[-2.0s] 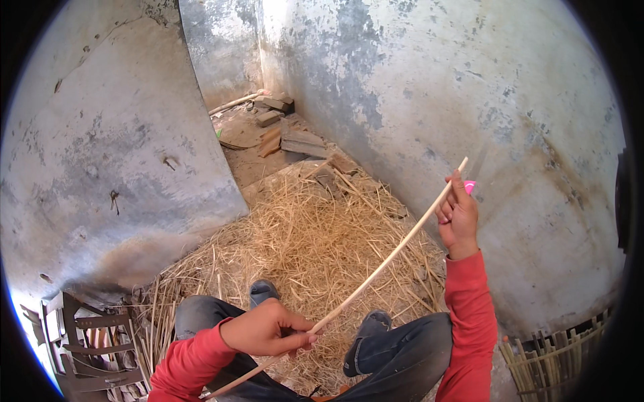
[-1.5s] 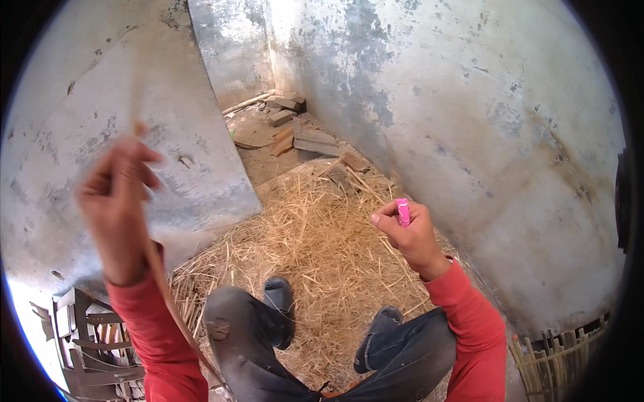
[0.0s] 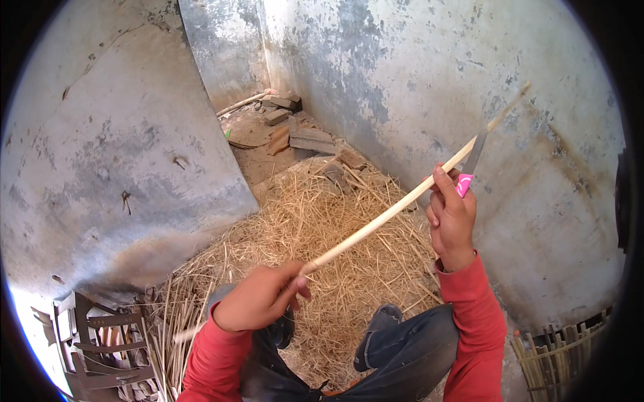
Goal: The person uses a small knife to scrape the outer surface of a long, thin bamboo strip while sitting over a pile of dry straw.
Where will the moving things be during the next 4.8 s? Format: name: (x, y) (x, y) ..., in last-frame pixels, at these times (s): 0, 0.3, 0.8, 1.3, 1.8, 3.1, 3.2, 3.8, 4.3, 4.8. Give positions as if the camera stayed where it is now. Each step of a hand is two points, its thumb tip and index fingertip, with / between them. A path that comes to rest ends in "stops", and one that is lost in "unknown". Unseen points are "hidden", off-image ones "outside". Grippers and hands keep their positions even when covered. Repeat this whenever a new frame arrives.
long thin bamboo strip: (360, 235) (364, 242) (359, 229) (336, 234) (325, 231) (334, 249) (328, 234) (341, 241) (351, 245) (321, 242)
small knife with pink handle: (469, 169) (432, 181) (329, 268) (321, 272) (328, 273) (358, 223) (333, 251) (363, 205) (388, 185) (311, 272)
left hand: (300, 277)/(305, 266) (313, 282)/(326, 288) (313, 277)/(328, 281) (299, 276)/(310, 289) (298, 286)/(317, 280) (301, 296)/(325, 295) (298, 290)/(321, 289) (306, 300)/(322, 302) (313, 302)/(329, 305) (293, 290)/(306, 292)
right hand: (442, 169)/(436, 167) (422, 192)/(408, 201) (328, 280)/(351, 280) (319, 283)/(344, 283) (326, 285)/(351, 285) (359, 225)/(378, 239) (334, 253)/(359, 260) (361, 213)/(380, 228) (387, 189)/(397, 209) (310, 282)/(332, 283)

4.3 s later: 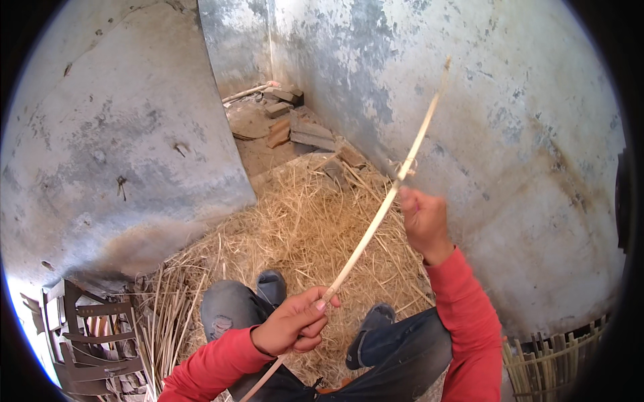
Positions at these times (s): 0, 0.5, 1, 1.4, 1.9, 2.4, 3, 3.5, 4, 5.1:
long thin bamboo strip: (362, 244) (334, 239) (344, 240) (337, 238) (367, 261) (366, 248) (372, 252) (337, 233) (351, 249) (334, 243)
small knife with pink handle: (401, 186) (321, 269) (376, 208) (322, 270) (441, 153) (411, 176) (436, 166) (326, 259) (419, 169) (359, 213)
left hand: (323, 301)/(338, 304) (302, 287)/(316, 290) (305, 296)/(319, 303) (303, 290)/(317, 296) (314, 315)/(325, 324) (320, 305)/(332, 314) (326, 293)/(331, 267) (315, 276)/(329, 267) (307, 301)/(328, 288) (310, 290)/(330, 276)
right hand: (401, 191)/(407, 210) (320, 280)/(340, 281) (378, 215)/(388, 231) (321, 284)/(347, 278) (439, 160)/(442, 182) (398, 190)/(397, 196) (419, 180)/(413, 179) (328, 271)/(341, 262) (410, 184)/(418, 201) (358, 218)/(379, 228)

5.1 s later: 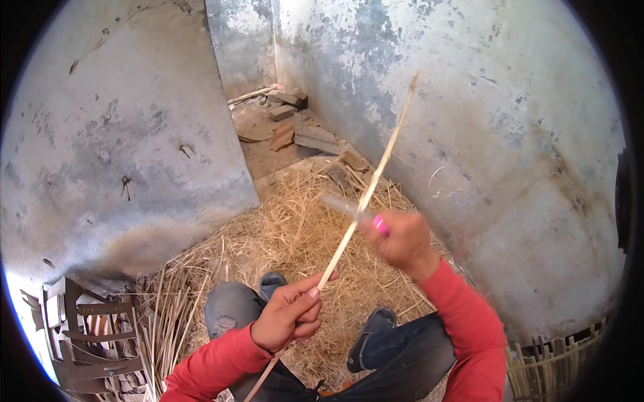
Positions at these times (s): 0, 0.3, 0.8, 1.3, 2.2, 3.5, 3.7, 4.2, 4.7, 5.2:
long thin bamboo strip: (342, 245) (334, 240) (345, 247) (367, 260) (329, 247) (328, 266) (345, 266) (342, 267) (345, 269) (346, 276)
small knife with pink handle: (366, 216) (332, 257) (382, 195) (459, 156) (346, 235) (388, 196) (418, 179) (412, 190) (444, 184) (486, 171)
left hand: (317, 292)/(337, 278) (306, 288)/(325, 275) (312, 298)/(333, 284) (317, 311)/(339, 300) (314, 285)/(329, 277) (306, 302)/(320, 303) (315, 303)/(330, 306) (311, 305)/(321, 312) (318, 307)/(325, 311) (317, 311)/(324, 315)
right hand: (365, 222)/(386, 231) (334, 256)/(360, 255) (375, 205)/(396, 217) (457, 156)/(458, 175) (346, 251)/(360, 258) (375, 224)/(389, 232) (412, 177)/(421, 192) (416, 189)/(421, 217) (413, 188)/(432, 197) (452, 170)/(466, 187)

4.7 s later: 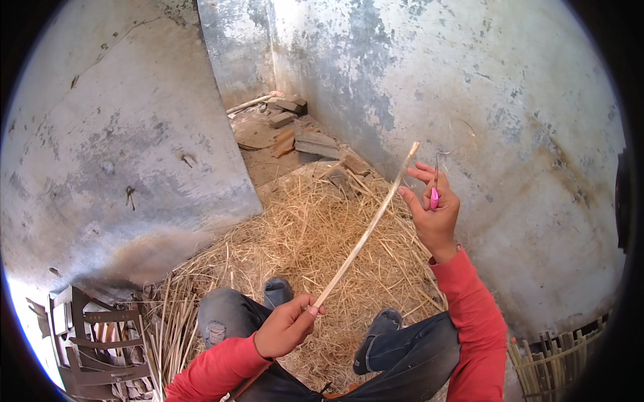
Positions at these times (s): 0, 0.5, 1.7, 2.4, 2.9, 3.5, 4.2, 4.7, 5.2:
long thin bamboo strip: (342, 271) (344, 278) (338, 281) (325, 279) (319, 275) (316, 278) (304, 275) (311, 275) (315, 272)
small knife with pink handle: (436, 183) (479, 167) (397, 202) (384, 193) (351, 232) (367, 186) (348, 221) (335, 245) (361, 219)
left hand: (316, 309)/(324, 313) (316, 313)/(323, 317) (319, 308)/(331, 297) (309, 306)/(324, 294) (306, 302)/(321, 291) (307, 298)/(322, 288) (290, 311)/(306, 301) (292, 315)/(304, 304) (291, 319)/(299, 304)
right hand: (405, 189)/(425, 197) (445, 169)/(460, 185) (392, 207)/(394, 222) (374, 205)/(390, 215) (353, 233)/(371, 240) (369, 193)/(384, 209) (464, 158)/(467, 174) (353, 235)/(366, 237) (362, 223)/(376, 233)

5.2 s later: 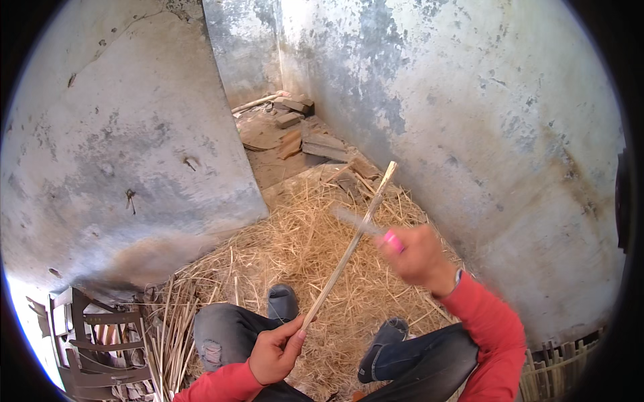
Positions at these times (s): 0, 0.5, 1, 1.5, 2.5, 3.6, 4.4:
long thin bamboo strip: (328, 286) (327, 286) (356, 282) (372, 269) (369, 274) (369, 261) (348, 263)
small knife with pink handle: (379, 232) (420, 177) (438, 193) (460, 175) (416, 207) (440, 152) (358, 241)
left hand: (303, 335)/(311, 319) (299, 335)/(307, 320) (319, 342)/(329, 329) (310, 352)/(321, 334) (307, 349)/(320, 340) (304, 341)/(322, 331) (295, 332)/(317, 326)
right hand: (382, 237)/(395, 246) (415, 191)/(423, 216) (394, 215)/(420, 229) (470, 180)/(457, 192) (428, 207)/(422, 219) (445, 158)/(438, 175) (370, 239)/(378, 253)

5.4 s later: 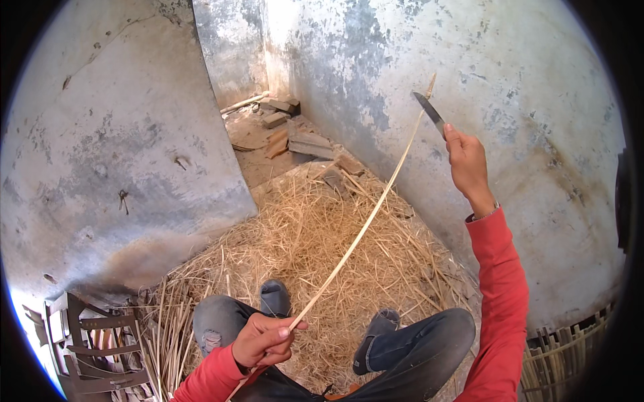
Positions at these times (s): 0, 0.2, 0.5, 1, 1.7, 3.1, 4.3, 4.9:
long thin bamboo strip: (351, 249) (354, 250) (367, 252) (362, 252) (364, 253) (342, 238) (365, 237) (350, 239)
small knife with pink handle: (441, 125) (445, 133) (457, 139) (439, 143) (450, 116) (361, 196) (424, 165) (365, 217)
left hand: (284, 330)/(307, 324) (285, 331)/(307, 325) (295, 334)/(315, 330) (296, 331)/(315, 323) (300, 333)/(316, 319) (292, 328)/(308, 314) (305, 332)/(312, 310) (300, 327)/(310, 312)
right hand: (449, 125)/(453, 153) (454, 133)/(457, 162) (465, 139)/(467, 170) (440, 150)/(442, 175) (452, 118)/(449, 133) (374, 196)/(384, 215) (426, 175)/(422, 194) (375, 228)/(373, 237)

